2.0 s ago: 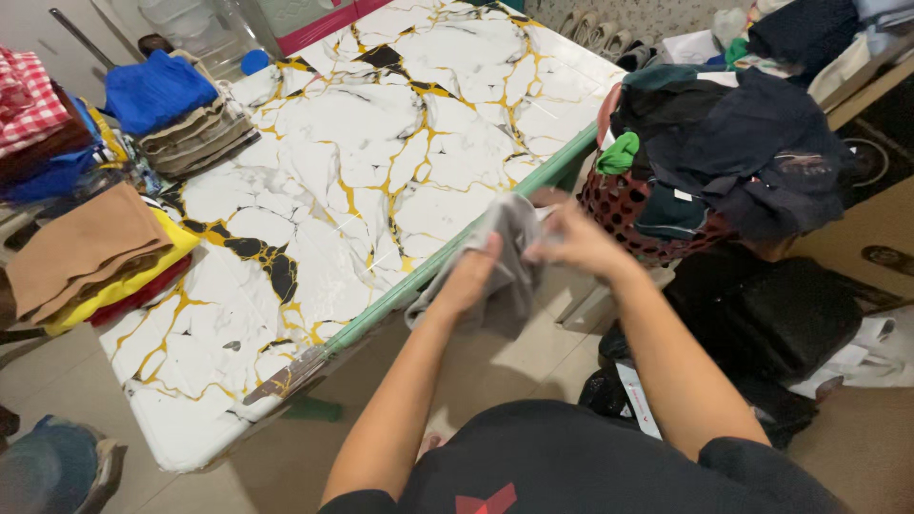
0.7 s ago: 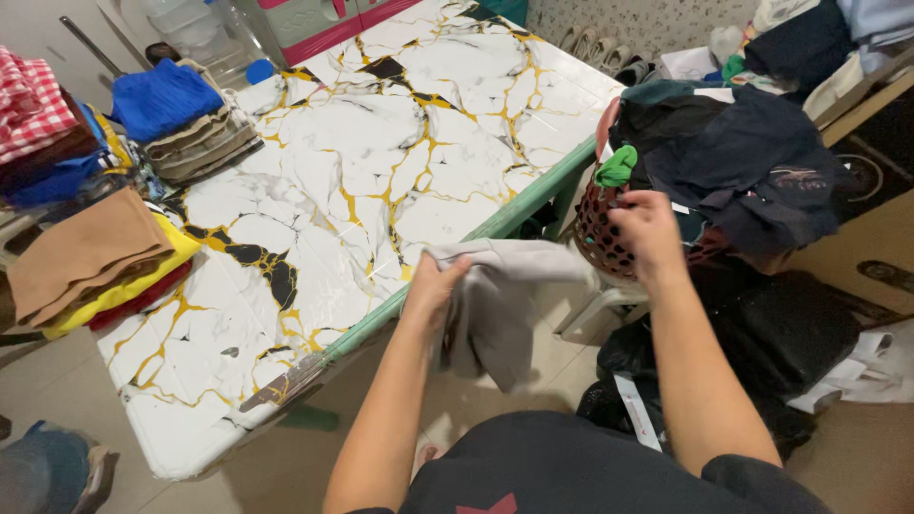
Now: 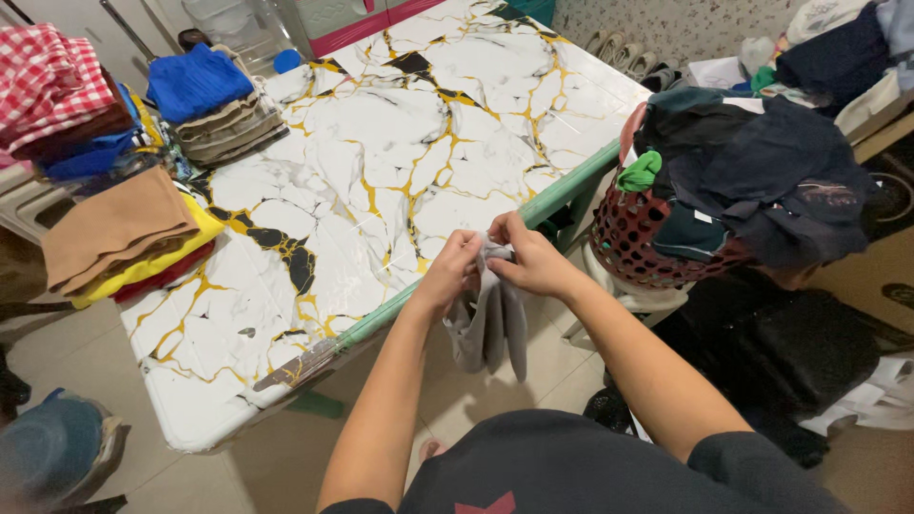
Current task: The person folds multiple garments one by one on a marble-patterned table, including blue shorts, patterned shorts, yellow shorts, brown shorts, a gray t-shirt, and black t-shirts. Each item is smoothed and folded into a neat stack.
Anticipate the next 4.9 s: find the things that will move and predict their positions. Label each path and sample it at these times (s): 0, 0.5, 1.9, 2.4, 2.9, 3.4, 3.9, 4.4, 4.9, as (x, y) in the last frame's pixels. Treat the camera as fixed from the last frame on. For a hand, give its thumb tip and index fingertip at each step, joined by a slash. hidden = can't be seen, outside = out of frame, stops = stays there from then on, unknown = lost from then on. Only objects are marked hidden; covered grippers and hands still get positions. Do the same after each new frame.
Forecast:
gray t-shirt with black text: (491, 311) (546, 287) (521, 309) (522, 292) (551, 269) (568, 239) (546, 239) (563, 227) (600, 266)
left hand: (477, 236)/(484, 243) (473, 306)/(460, 291) (530, 243)/(522, 241) (530, 232)/(528, 216) (510, 273)/(499, 256) (554, 282)/(517, 247) (487, 213)/(465, 215) (480, 196)/(488, 214) (527, 288)/(519, 267)
right hand: (491, 264)/(497, 231) (559, 222)/(561, 221) (534, 239)/(537, 244) (538, 240)/(534, 209) (562, 232)/(571, 210) (587, 210)/(613, 192) (660, 185)/(681, 172) (672, 164)/(673, 147) (654, 124)/(644, 130)

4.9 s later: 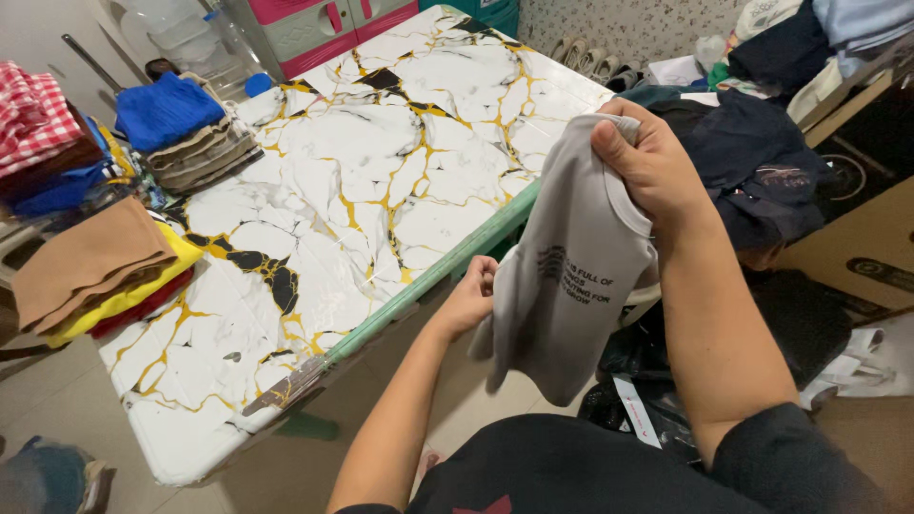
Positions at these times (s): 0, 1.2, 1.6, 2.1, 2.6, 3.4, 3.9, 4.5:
gray t-shirt with black text: (571, 264) (612, 226) (553, 212) (615, 223) (476, 251) (329, 215) (316, 222) (349, 249)
left hand: (507, 292)/(498, 272) (543, 272)/(544, 261) (481, 218)/(468, 208) (504, 239)/(500, 212) (412, 220)/(399, 208) (317, 291)/(321, 274) (320, 291)/(314, 278) (315, 257)/(295, 245)
right hand: (603, 127)/(596, 133) (694, 95)/(673, 114) (661, 147)/(666, 117) (732, 138)/(726, 126) (535, 198)/(526, 202) (411, 250)/(391, 239) (386, 266)/(372, 261) (388, 232)/(382, 227)

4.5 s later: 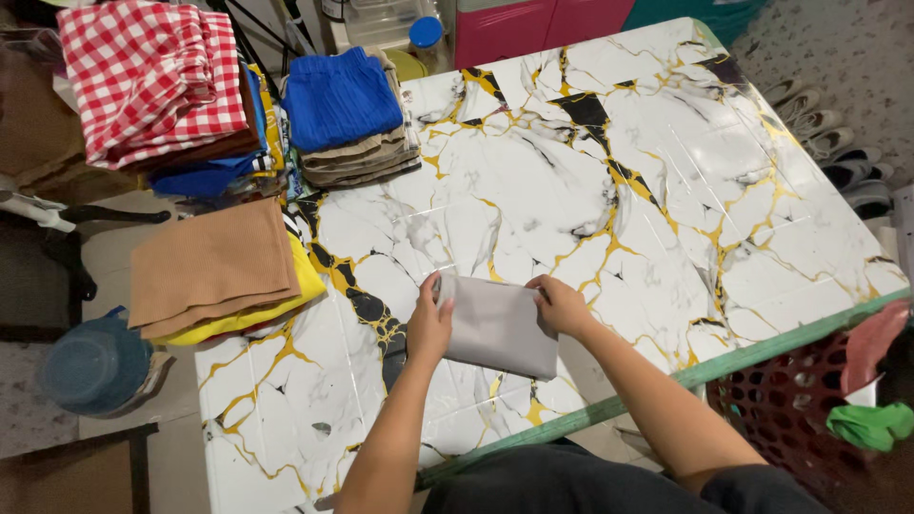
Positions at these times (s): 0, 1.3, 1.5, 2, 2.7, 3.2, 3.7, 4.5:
gray t-shirt with black text: (496, 326) (441, 102) (438, 104) (465, 100) stops
dark navy t-shirt with red lettering: outside outside outside outside outside outside (732, 368) (687, 387)
left hand: (449, 305)/(431, 279) (445, 192)/(431, 163) (443, 194)/(427, 166) (502, 270)/(482, 231) (777, 450)/(788, 414) outside (884, 445)/(875, 432) (830, 459)/(813, 391)
right hand: (536, 300)/(531, 288) (471, 123)/(479, 101) (461, 127)/(478, 100) (503, 272)/(515, 228) (810, 449)/(863, 427) outside outside outside

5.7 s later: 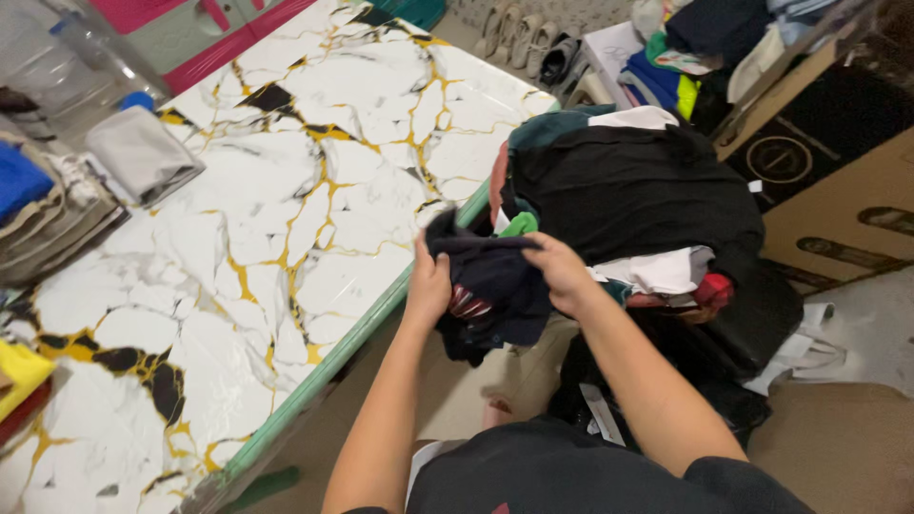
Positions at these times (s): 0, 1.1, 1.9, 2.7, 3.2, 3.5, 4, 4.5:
dark navy t-shirt with red lettering: (488, 290) (323, 405) (367, 388) (352, 410) (333, 396) (322, 433) (414, 375) (369, 376)
left hand: (447, 254)/(425, 225) (363, 352)/(390, 343) (390, 405)/(395, 391) (373, 402)/(414, 409) (284, 288)/(330, 279) (370, 323)/(406, 331) (384, 342)/(416, 363) (325, 314)/(313, 304)
right hand: (522, 251)/(511, 242) (378, 347)/(337, 352) (437, 347)/(412, 329) (398, 337)/(392, 335) (430, 352)/(433, 307) (405, 392)/(402, 326) (466, 317)/(428, 307) (486, 285)/(489, 277)

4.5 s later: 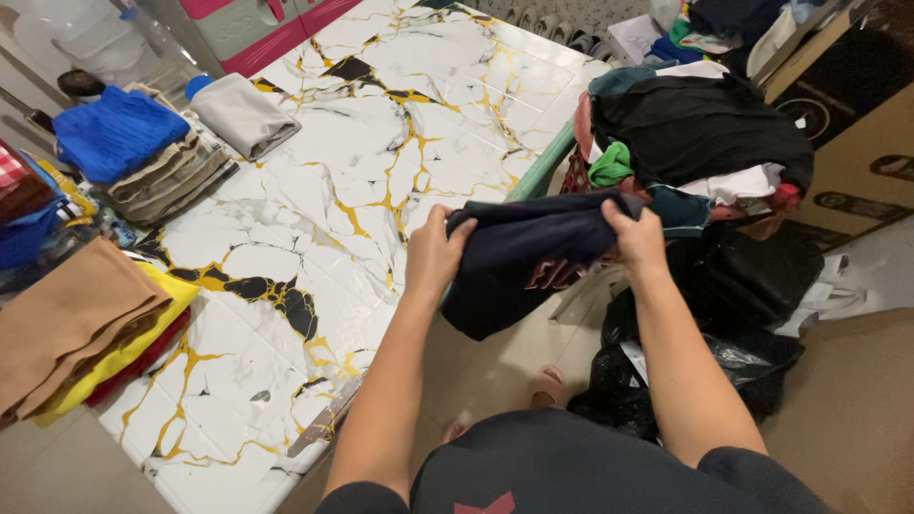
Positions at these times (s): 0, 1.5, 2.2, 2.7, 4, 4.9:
dark navy t-shirt with red lettering: (528, 260) (506, 301) (509, 307) (513, 284) (593, 297) (565, 246)
left hand: (467, 223)/(449, 220) (527, 259)/(477, 210) (526, 219)/(555, 209) (489, 225)/(511, 206) (548, 238)/(549, 236) (525, 219)/(537, 237)
right hand: (606, 200)/(605, 196) (506, 223)/(505, 231) (493, 293)/(486, 298) (495, 265)/(460, 277) (613, 250)/(613, 247) (578, 202)/(567, 207)

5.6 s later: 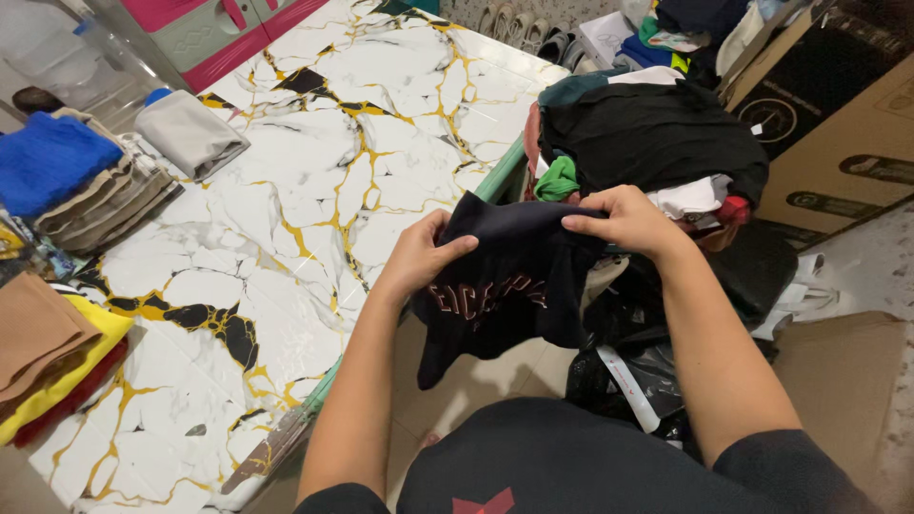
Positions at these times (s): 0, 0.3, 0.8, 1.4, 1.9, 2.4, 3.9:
dark navy t-shirt with red lettering: (503, 283) (509, 271) (514, 283) (497, 266) (530, 263) (533, 267) (567, 204)
left hand: (478, 241)/(463, 235) (498, 220)/(479, 199) (515, 224)/(505, 204) (493, 221)/(480, 199) (480, 284)/(466, 278) (456, 276)/(445, 262) (540, 315)/(538, 298)
right hand: (568, 224)/(571, 227) (526, 222)/(523, 231) (512, 209)/(522, 200) (515, 225)/(517, 208) (546, 225)/(549, 215) (589, 216)/(593, 207) (656, 147)/(661, 138)

